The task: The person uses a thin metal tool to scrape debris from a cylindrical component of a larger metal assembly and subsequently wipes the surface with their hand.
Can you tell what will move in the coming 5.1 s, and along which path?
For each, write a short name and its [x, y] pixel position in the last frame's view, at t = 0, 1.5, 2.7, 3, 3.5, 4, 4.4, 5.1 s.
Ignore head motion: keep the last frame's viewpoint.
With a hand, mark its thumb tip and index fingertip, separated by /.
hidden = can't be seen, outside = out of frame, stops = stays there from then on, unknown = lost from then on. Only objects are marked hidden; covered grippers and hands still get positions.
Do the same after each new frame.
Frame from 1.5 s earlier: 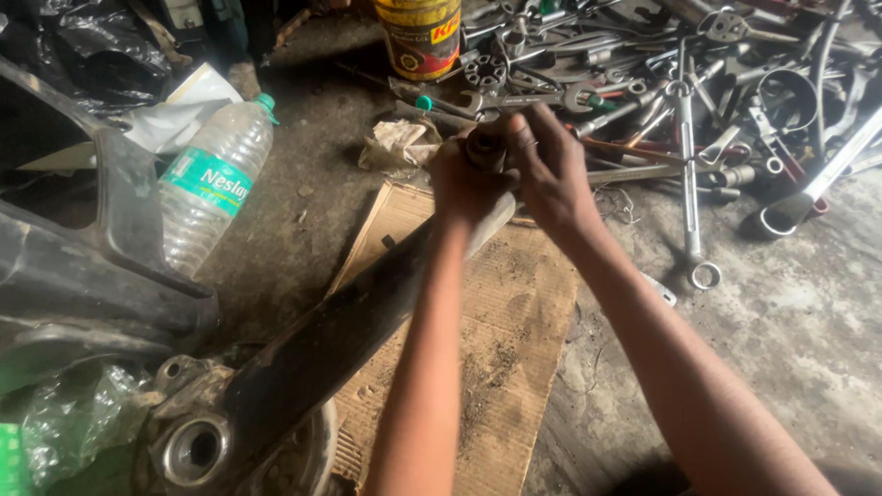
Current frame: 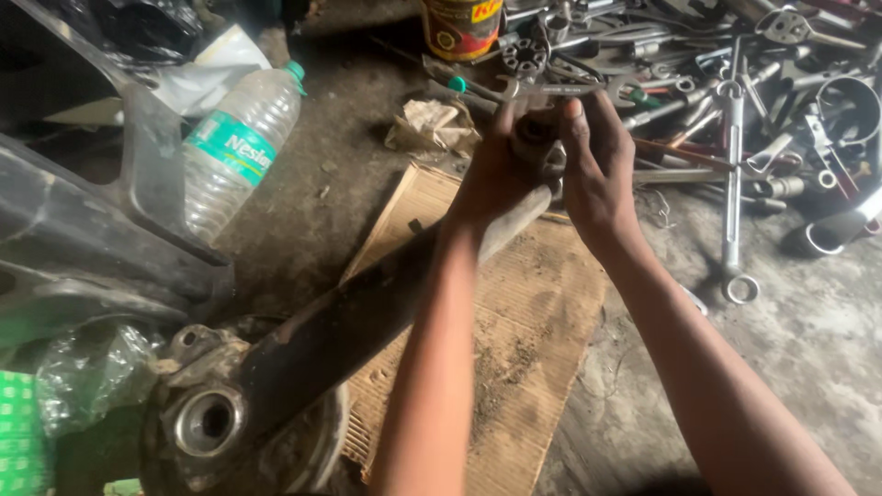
dark metal suspension arm with cylindrical bushing: [347, 328] [372, 329] stops
dark piece of sandpaper: hidden [555, 172] [561, 172] [566, 134] [556, 131] [562, 132] [562, 162] [565, 143]
left hand: [569, 173]/[544, 105] [497, 176]/[493, 156] [507, 182]/[504, 164] [509, 156]/[505, 138] [511, 159]/[505, 147] [511, 158]/[502, 142] [503, 171]/[498, 155] [508, 165]/[502, 150]
right hand: [572, 104]/[562, 122] [566, 162]/[548, 157] [575, 156]/[551, 159] [580, 142]/[570, 123] [570, 148]/[562, 136] [581, 140]/[566, 125] [566, 153]/[551, 145] [570, 151]/[558, 138]

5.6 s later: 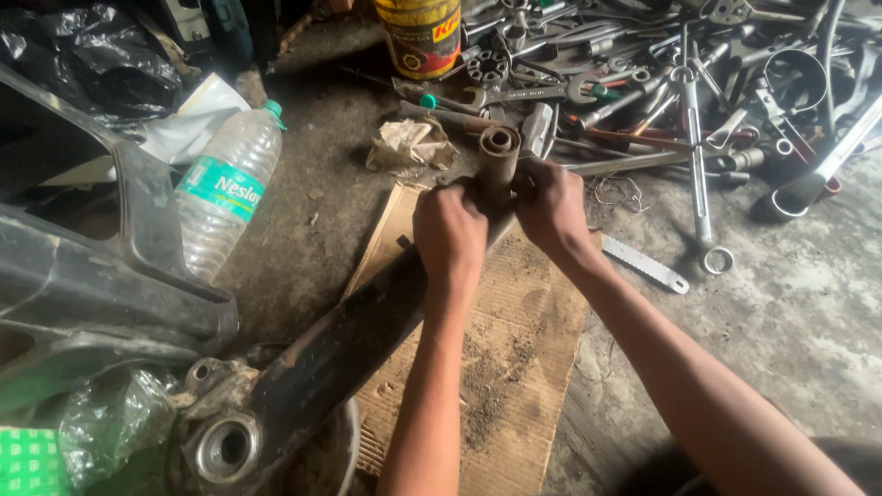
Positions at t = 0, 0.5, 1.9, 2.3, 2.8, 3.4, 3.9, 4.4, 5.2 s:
dark metal suspension arm with cylindrical bushing: [345, 344] [345, 344] [345, 344] [345, 344] [345, 344] [340, 357] [341, 355] [357, 361] [350, 353]
dark piece of sandpaper: [502, 196] [519, 152] [514, 149] [502, 202] [513, 154] [534, 183] [525, 184] [533, 201] hidden
left hand: [463, 202]/[462, 188] [477, 190]/[476, 180] [471, 174]/[462, 153] [472, 187]/[468, 175] [480, 185]/[466, 169] [526, 198]/[485, 162] [517, 194]/[490, 181] [504, 238]/[483, 196] [455, 281]/[446, 223]
right hand: [523, 162]/[514, 178] [539, 172]/[525, 166] [533, 151]/[519, 133] [522, 168]/[511, 164] [524, 163]/[511, 164] [522, 196]/[509, 185] [524, 193]/[518, 173] [506, 206]/[505, 168] [487, 190]/[519, 152]

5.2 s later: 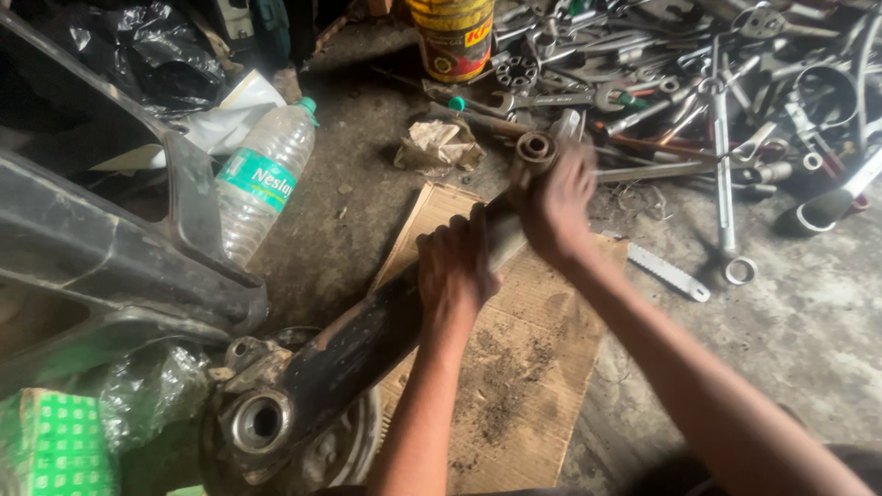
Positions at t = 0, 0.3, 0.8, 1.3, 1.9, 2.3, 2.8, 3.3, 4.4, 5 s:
left hand: [479, 268]/[474, 211] [490, 271]/[476, 217] [490, 251]/[474, 232] [494, 237]/[471, 236] [489, 235]/[472, 236] [488, 233]/[472, 220] [494, 252]/[478, 229] [497, 261]/[479, 225] [484, 270]/[469, 210] [472, 268]/[459, 220]
right hand: [515, 181]/[549, 145] [531, 160]/[558, 127] [505, 189]/[572, 153] [494, 197]/[566, 173] [488, 207]/[560, 182] [481, 206]/[556, 177] [517, 174]/[579, 146] [524, 163]/[580, 121] [548, 158]/[550, 159] [558, 210]/[550, 207]

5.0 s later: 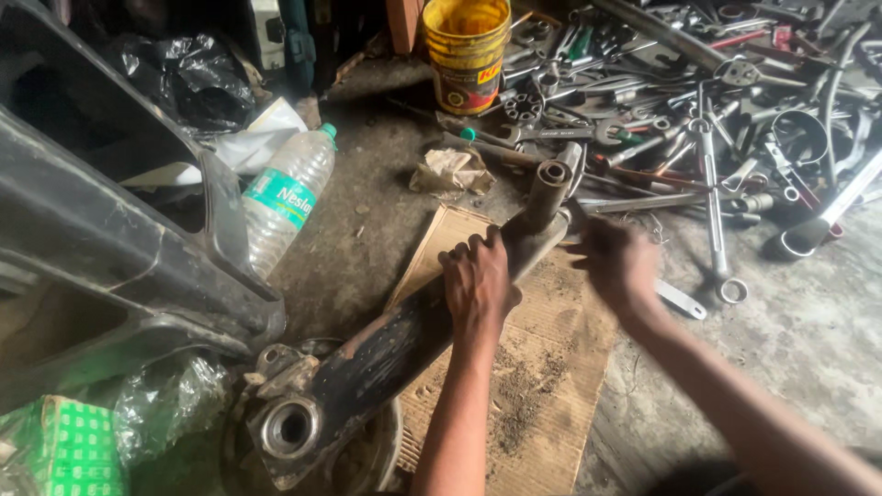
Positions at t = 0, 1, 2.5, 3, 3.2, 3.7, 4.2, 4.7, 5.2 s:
dark piece of sandpaper: [584, 227] [594, 203] [537, 254] [550, 254] [556, 252] [549, 260] [574, 234] [558, 260] [580, 246]
left hand: [499, 281]/[488, 233] [526, 283]/[508, 229] [524, 285]/[506, 246] [514, 288]/[499, 236] [517, 284]/[505, 232] [522, 292]/[507, 236] [525, 289]/[507, 239] [523, 284]/[515, 245] [524, 290]/[509, 241]
right hand: [591, 227]/[582, 223] [579, 241]/[585, 170] [550, 217]/[605, 183] [577, 203]/[601, 178] [575, 202]/[594, 176] [584, 210]/[570, 192] [619, 192]/[602, 165] [600, 195]/[599, 179] [590, 201]/[604, 172]

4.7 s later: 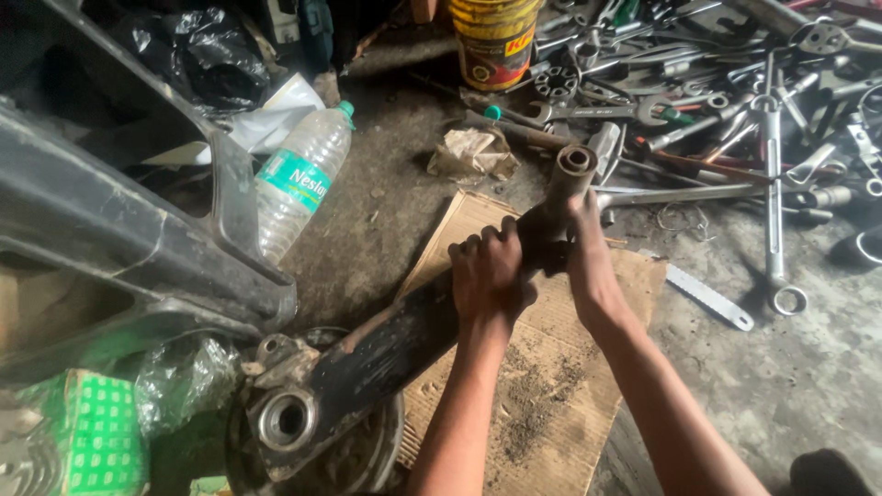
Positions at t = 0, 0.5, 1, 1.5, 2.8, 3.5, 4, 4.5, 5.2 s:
dark piece of sandpaper: [554, 254] [576, 239] hidden hidden [559, 257] hidden hidden hidden hidden
left hand: [521, 279]/[514, 239] [522, 284]/[507, 235] [527, 281]/[506, 238] [523, 263]/[510, 229] [522, 274]/[504, 225] [522, 276]/[502, 222] [522, 267]/[506, 233] stops
right hand: [593, 187]/[596, 174] [582, 194]/[601, 166] [534, 211]/[601, 167] [529, 215]/[605, 179] [601, 194]/[579, 197] [578, 196]/[594, 168] [563, 216]/[595, 187] [572, 195]/[615, 164] [560, 201]/[588, 181]

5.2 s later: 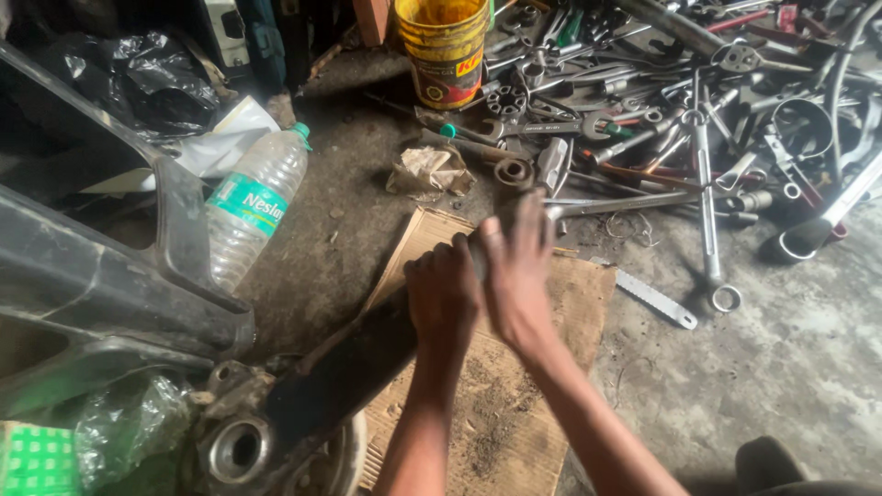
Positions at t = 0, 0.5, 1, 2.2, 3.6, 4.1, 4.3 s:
dark piece of sandpaper: hidden hidden [508, 263] [539, 255] [549, 330] [509, 369] [509, 369]
left hand: [479, 275]/[458, 244] [477, 289]/[453, 246] [478, 286]/[452, 238] [434, 298]/[409, 240] [448, 309]/[414, 247] [457, 310]/[413, 244] [455, 312]/[417, 246]
right hand: [507, 207]/[536, 185] [546, 174]/[533, 170] [487, 259]/[545, 186] [526, 258]/[518, 244] [552, 319]/[553, 328] [615, 265]/[628, 253] [620, 268]/[630, 260]

